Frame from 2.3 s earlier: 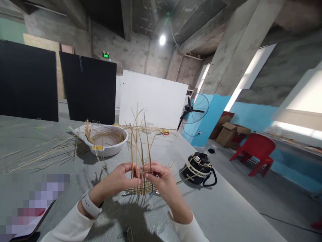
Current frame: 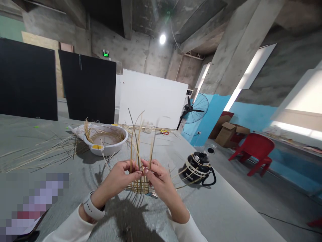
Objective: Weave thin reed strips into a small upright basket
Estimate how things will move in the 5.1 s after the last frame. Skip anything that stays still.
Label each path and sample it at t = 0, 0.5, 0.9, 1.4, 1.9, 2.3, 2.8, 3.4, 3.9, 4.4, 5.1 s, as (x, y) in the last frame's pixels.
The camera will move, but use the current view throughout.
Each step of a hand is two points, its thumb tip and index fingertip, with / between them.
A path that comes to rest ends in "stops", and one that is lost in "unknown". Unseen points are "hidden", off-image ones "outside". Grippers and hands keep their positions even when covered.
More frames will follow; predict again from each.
left hand: (142, 171)/(138, 175) (146, 178)/(141, 182) (147, 175)/(142, 180) (146, 172)/(144, 169) (143, 167)/(140, 172) (141, 165)/(137, 170) (141, 164)/(137, 169) (142, 164)/(138, 170) (142, 167)/(141, 172) (143, 167)/(141, 165) (143, 168)/(141, 170)
right hand: (144, 169)/(138, 167) (145, 166)/(144, 173) (150, 163)/(148, 168) (149, 164)/(147, 169) (149, 166)/(147, 168) (145, 173)/(143, 176) (144, 177)/(145, 179) (147, 166)/(147, 171) (148, 166)/(147, 171) (147, 168)/(144, 170) (145, 171)/(144, 171)

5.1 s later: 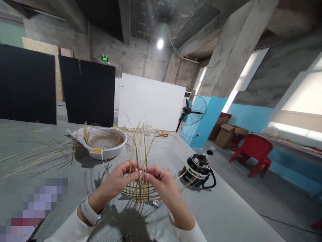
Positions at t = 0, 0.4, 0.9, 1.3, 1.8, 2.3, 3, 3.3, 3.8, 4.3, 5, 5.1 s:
left hand: (142, 171)/(140, 173) (141, 168)/(139, 171) (140, 166)/(138, 167) (138, 165)/(136, 165) (140, 168)/(138, 170) (140, 168)/(137, 173) (139, 167)/(138, 173) (139, 165)/(135, 174) (138, 165)/(138, 169) (137, 163)/(135, 169) stops

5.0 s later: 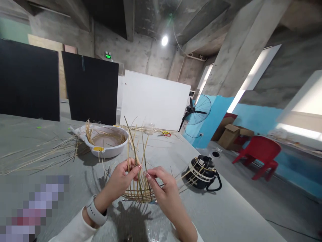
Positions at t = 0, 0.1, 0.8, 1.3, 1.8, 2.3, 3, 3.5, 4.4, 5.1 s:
partly woven reed basket: (139, 188) (139, 187) (136, 188) (135, 192) (140, 190) (143, 189) (145, 192) (151, 198) (149, 185) (145, 186)
left hand: (141, 165)/(138, 171) (140, 165)/(138, 171) (141, 165)/(138, 171) (145, 169)/(140, 176) (144, 168)/(141, 173) (146, 170)/(146, 174) (146, 174)/(146, 170) (150, 181)/(152, 178) (145, 172)/(146, 172) (146, 170)/(146, 170)
right hand: (149, 175)/(145, 177) (149, 175)/(145, 176) (147, 188)/(140, 185) (145, 194)/(139, 195) (149, 180)/(146, 181) (151, 174)/(146, 173) (151, 177)/(147, 180) (157, 170)/(155, 173) (160, 167)/(159, 171) (151, 172)/(152, 161)

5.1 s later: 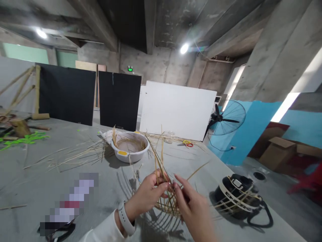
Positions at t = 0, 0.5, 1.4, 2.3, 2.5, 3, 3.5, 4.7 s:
partly woven reed basket: (170, 200) (168, 198) (168, 200) (168, 204) (167, 202) (175, 204) (177, 204) (169, 206)
left hand: (172, 182)/(170, 182) (169, 182)/(169, 182) (171, 186)/(171, 186) (168, 187)/(171, 188) (169, 185)/(169, 179) (171, 192)/(168, 199) (172, 193)/(169, 197) (173, 198)/(170, 189)
right hand: (176, 186)/(176, 173) (176, 185)/(173, 176) (178, 199)/(170, 180) (168, 200)/(173, 210) (171, 195)/(179, 206) (179, 186)/(189, 197) (179, 186)/(188, 197) (170, 193)/(175, 204)

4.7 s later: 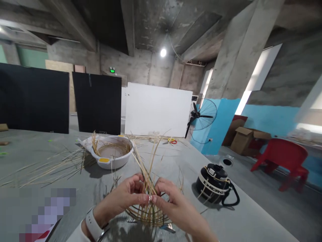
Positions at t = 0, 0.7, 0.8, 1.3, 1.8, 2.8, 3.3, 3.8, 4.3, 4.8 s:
partly woven reed basket: (149, 208) (148, 205) (147, 204) (148, 200) (145, 199) (148, 199) (148, 198) (147, 199) (145, 205) (145, 200)
left hand: (152, 199)/(151, 190) (149, 191)/(146, 188) (149, 190)/(145, 188) (148, 179)/(146, 186) (145, 177)/(142, 178) (150, 185)/(145, 182) (150, 188)/(145, 187) (149, 189)/(144, 189) (149, 181)/(148, 192) (147, 178)/(146, 186)
right hand: (150, 195)/(155, 204) (152, 189)/(160, 200) (153, 187)/(159, 198) (155, 182)/(157, 194) (153, 184)/(153, 194) (155, 184)/(154, 192) (155, 185)/(154, 193) (153, 185)/(152, 191) (150, 186)/(150, 196) (154, 184)/(154, 193)

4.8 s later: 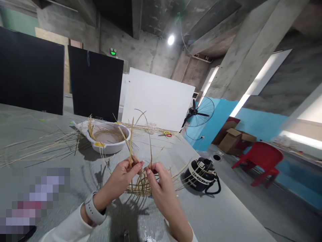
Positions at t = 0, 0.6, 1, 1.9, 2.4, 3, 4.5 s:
left hand: (144, 163)/(142, 171) (143, 167)/(141, 173) (144, 168)/(142, 174) (146, 168)/(144, 172) (146, 168)/(142, 168) (146, 168)/(145, 170) (148, 182)/(145, 180)
right hand: (150, 170)/(149, 178) (150, 173)/(148, 170) (149, 176)/(150, 179) (151, 171)/(150, 176) (150, 173)/(149, 179) (152, 165)/(152, 173) (147, 173)/(144, 173)

